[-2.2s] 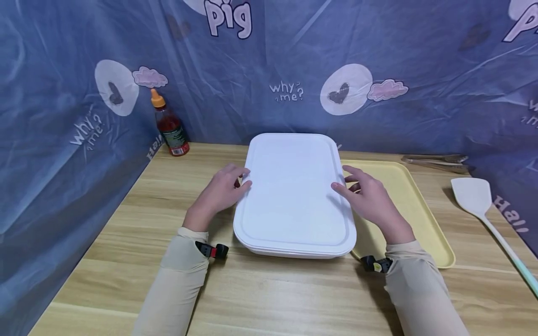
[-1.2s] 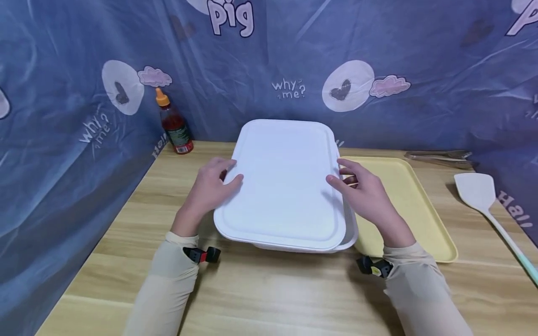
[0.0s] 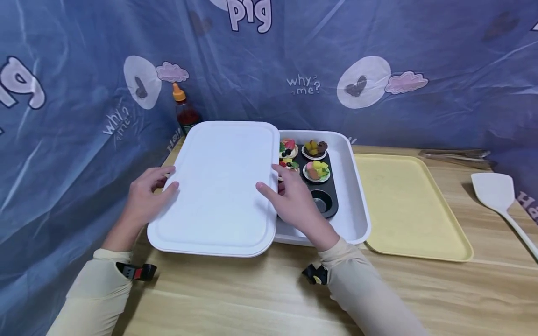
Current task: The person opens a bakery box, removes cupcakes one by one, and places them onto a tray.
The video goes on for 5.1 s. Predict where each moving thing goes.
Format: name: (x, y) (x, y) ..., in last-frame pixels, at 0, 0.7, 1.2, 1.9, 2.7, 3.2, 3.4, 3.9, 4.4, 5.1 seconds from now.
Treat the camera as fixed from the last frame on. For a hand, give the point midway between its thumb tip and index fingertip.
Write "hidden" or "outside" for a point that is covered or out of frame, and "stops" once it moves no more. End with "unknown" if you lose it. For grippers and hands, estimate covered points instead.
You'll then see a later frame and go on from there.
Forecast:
white rectangular box lid: (220, 184) (196, 195) (195, 204) (201, 209) stops
left hand: (178, 176) (155, 188) (159, 197) (172, 203) (181, 193) (237, 187) (257, 187) (266, 189) stops
right hand: (269, 174) (230, 191) unknown

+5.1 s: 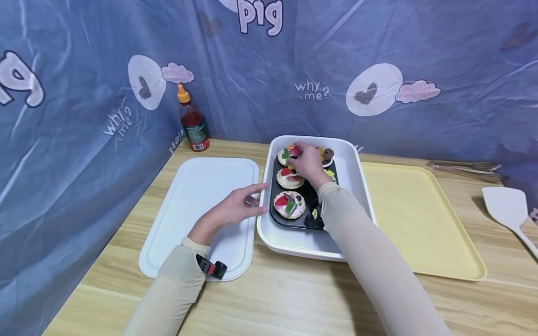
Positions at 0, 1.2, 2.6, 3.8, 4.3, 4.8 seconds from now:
cream cupcake with pink fruit, green leaves and dark berries: (289, 155) (290, 155) (290, 155) (299, 149) (315, 150) (330, 151)
right hand: (297, 151) (296, 153) (296, 152) (308, 139) (326, 138) (342, 139)

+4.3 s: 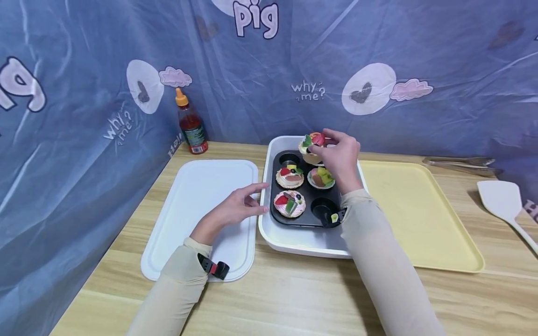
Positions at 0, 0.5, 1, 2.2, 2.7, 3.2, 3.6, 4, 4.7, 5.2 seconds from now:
cream cupcake with pink fruit, green leaves and dark berries: (313, 148) (325, 149) (329, 150) (390, 150) (397, 160) (386, 165) (380, 168) stops
right hand: (323, 137) (338, 138) (343, 139) (410, 140) (415, 150) (403, 158) (396, 160) (394, 161) (395, 162) (407, 154)

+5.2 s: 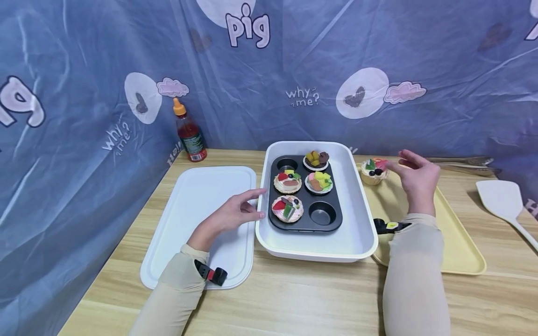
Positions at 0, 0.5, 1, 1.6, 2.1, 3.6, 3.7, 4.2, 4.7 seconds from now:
right hand: (403, 156) (414, 136) (388, 129) (351, 136) (342, 145) (325, 155) stops

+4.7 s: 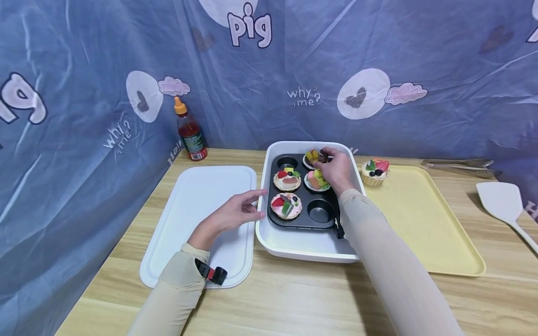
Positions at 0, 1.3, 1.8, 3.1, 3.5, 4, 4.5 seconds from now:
chocolate cupcake with yellow fruit: (316, 159) (315, 159) (318, 155) (330, 148) (335, 148) (340, 148) (347, 144)
right hand: (325, 155) (324, 156) (325, 151) (341, 142) (346, 142) (352, 140) (362, 135)

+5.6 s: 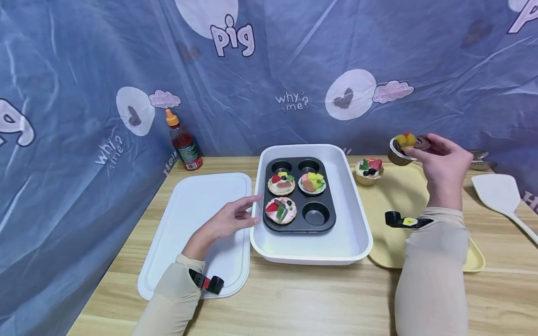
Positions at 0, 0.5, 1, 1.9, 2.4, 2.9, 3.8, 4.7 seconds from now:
chocolate cupcake with yellow fruit: (405, 148) (406, 162) (402, 167) (400, 171) stops
right hand: (424, 142) (422, 153) (418, 161) (414, 164) (413, 165) (429, 154) (348, 131) (294, 161)

